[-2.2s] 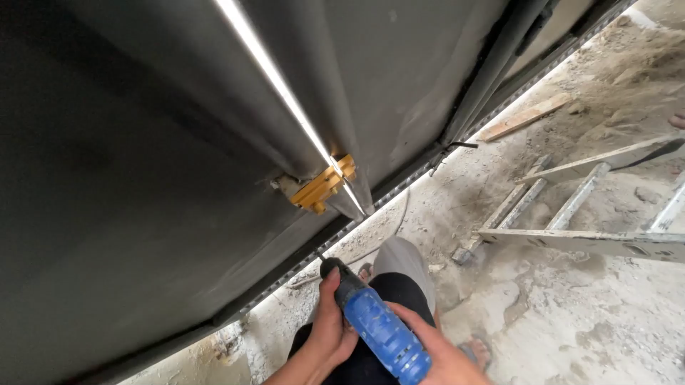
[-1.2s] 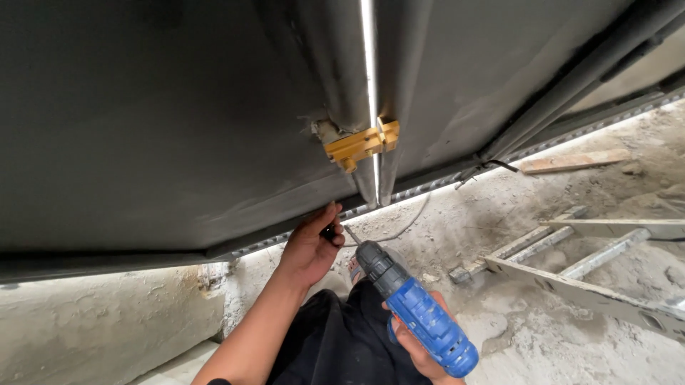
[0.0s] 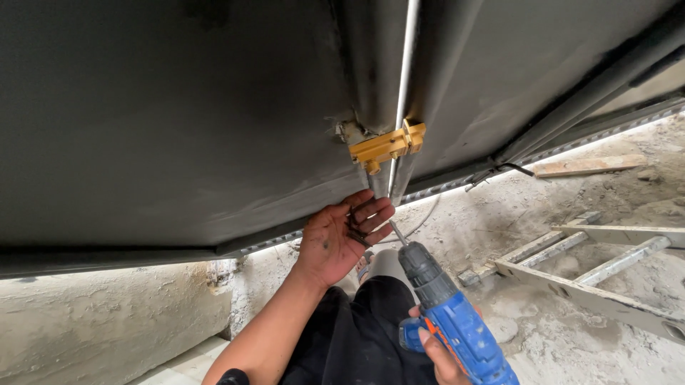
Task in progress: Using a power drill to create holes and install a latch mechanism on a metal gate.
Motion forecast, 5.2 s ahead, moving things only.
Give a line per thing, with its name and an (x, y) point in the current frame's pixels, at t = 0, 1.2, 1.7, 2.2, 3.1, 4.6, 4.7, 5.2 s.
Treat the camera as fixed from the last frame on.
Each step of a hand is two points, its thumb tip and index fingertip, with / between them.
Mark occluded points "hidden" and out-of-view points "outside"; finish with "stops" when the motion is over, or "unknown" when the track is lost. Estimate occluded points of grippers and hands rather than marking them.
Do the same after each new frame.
blue cordless drill: (452, 321) (443, 329) (445, 327) (454, 318) (463, 262) (496, 246) (497, 246) (503, 234)
single black screw: hidden (365, 205) (401, 211) (420, 202) (430, 156) (456, 142) (458, 143) (462, 138)
handful of black screws: (355, 229) (373, 225) (390, 228) (405, 224) (417, 194) hidden hidden hidden
left hand: (349, 208)/(372, 195) (375, 215)/(369, 199) (402, 213)/(398, 201) (418, 203)/(423, 197) (421, 164)/(427, 166) (415, 150)/(401, 136) (417, 151)/(406, 142) (421, 150)/(408, 138)
right hand: (422, 333)/(423, 315) (418, 342)/(420, 319) (419, 322)/(438, 322) (430, 316)/(454, 309) (437, 265)/(461, 254) (457, 254)/(469, 228) (459, 255)/(471, 229) (463, 250)/(472, 225)

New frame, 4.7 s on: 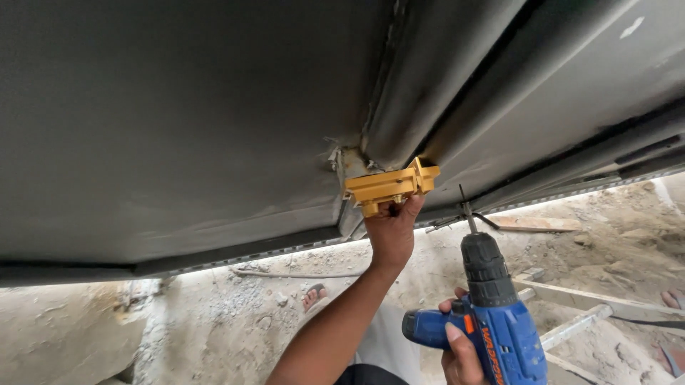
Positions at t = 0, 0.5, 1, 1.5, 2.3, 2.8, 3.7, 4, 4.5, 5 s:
blue cordless drill: (498, 321) (499, 303) (479, 300) (462, 301) (439, 294) (419, 312) (428, 306) (429, 305) stops
single black screw: (462, 192) (462, 186) (438, 191) (422, 191) (417, 195) (394, 213) (401, 208) (404, 207) stops
left hand: (419, 194)/(406, 181) (423, 193)/(408, 176) (422, 195)/(404, 183) (417, 200)/(398, 180) (407, 206)/(397, 196) (404, 209)/(394, 200) (405, 211)/(393, 198) (406, 210)/(390, 193) (406, 211)/(390, 193) (407, 210)/(398, 204)
right hand: (453, 326)/(466, 294) (453, 316)/(461, 285) (444, 315)/(453, 289) (428, 315)/(450, 294) (417, 299)/(438, 277) (435, 299)/(397, 298) (410, 310)/(436, 291) (414, 307)/(436, 290) (421, 307)/(444, 285) (418, 302)/(432, 288)

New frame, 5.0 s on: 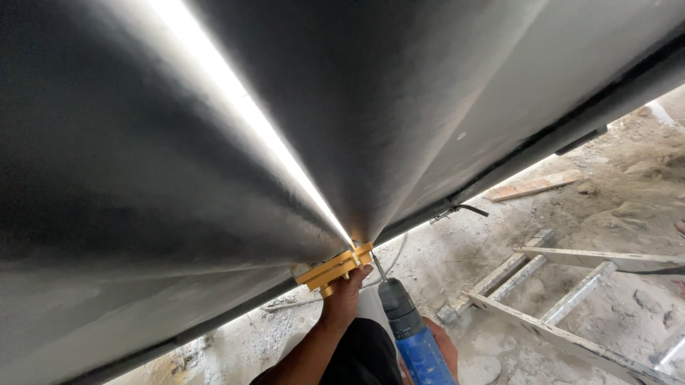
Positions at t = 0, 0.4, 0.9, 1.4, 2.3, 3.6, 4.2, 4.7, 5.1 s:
left hand: (368, 264)/(361, 258) (369, 265)/(361, 258) (366, 267)/(354, 255) (367, 266)/(357, 257) (367, 263)/(351, 278) (363, 258)/(355, 285) (361, 258)/(355, 282) (361, 257)/(358, 267) (364, 259)/(358, 268)
right hand: (396, 344)/(411, 321) (411, 335)/(406, 331) (402, 339)/(404, 337) (409, 334)/(405, 325) (414, 334)/(408, 323) (420, 317)/(434, 340) (410, 341)/(416, 344) (419, 334)/(417, 342) (412, 337)/(410, 344)

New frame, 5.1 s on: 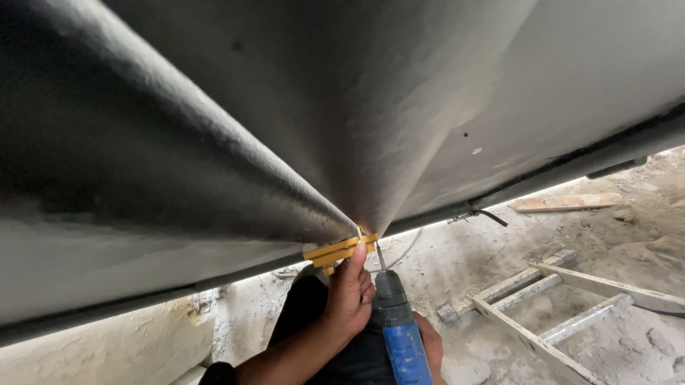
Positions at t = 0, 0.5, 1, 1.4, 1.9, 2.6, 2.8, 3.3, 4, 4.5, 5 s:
right hand: (399, 326)/(396, 332) (408, 322)/(405, 332) (407, 321)/(399, 319) (393, 326)/(400, 308) (392, 326)/(396, 315) (392, 327)/(400, 307) (397, 327)/(403, 308) (400, 327)/(405, 307) (399, 320)/(403, 304) (396, 322)/(398, 304) (403, 321)/(405, 303)

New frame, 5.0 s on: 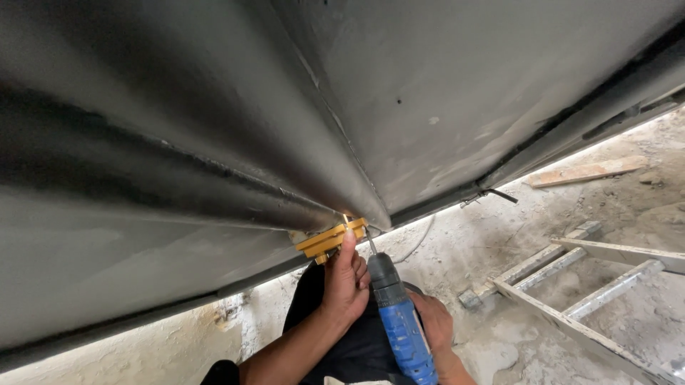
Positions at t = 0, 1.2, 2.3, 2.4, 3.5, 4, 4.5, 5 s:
blue cordless drill: (400, 317) (394, 317) (386, 314) (386, 318) (389, 322) stops
left hand: (352, 232)/(350, 252) (328, 236)/(327, 273) (345, 227)/(359, 240) (347, 226)/(363, 236) (350, 230)/(365, 237) stops
right hand: (408, 308)/(408, 291) (404, 312)/(405, 294) (368, 317)/(392, 288) (369, 317)/(393, 290) (392, 313)/(396, 296) (390, 312)/(400, 294) (396, 305)/(402, 292) (397, 307)/(406, 289)

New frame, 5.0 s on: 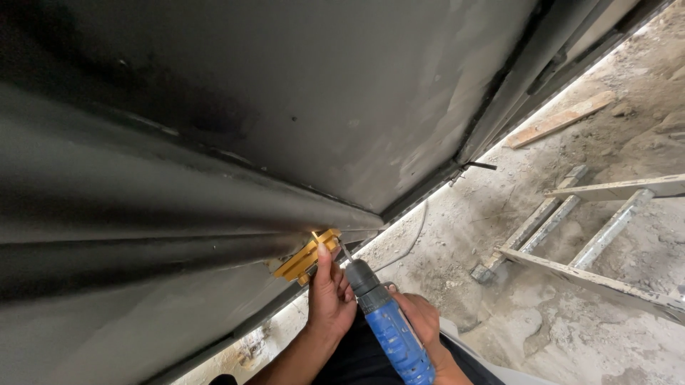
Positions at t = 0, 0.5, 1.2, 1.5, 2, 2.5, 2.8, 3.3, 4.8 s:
blue cordless drill: (387, 324) (392, 323) (391, 323) (390, 322) (388, 323) (391, 312) (392, 316) (389, 319) (425, 347)
single black screw: (338, 241) (340, 241) (340, 241) (340, 242) (339, 241) (347, 243) (344, 242) (343, 241) (358, 248)
left hand: (321, 248)/(344, 247) (321, 248)/(344, 246) (321, 248)/(343, 245) (321, 247)/(342, 246) (320, 249)/(345, 245) (325, 245)/(350, 244) (325, 246)/(342, 252) (324, 247)/(347, 246) (317, 240)/(332, 271)
right hand: (389, 309)/(392, 289) (389, 309)/(393, 292) (390, 310)/(390, 292) (386, 310)/(390, 291) (390, 304)/(389, 290) (396, 310)/(394, 290) (393, 307)/(395, 289) (395, 305)/(393, 289) (408, 353)/(416, 331)

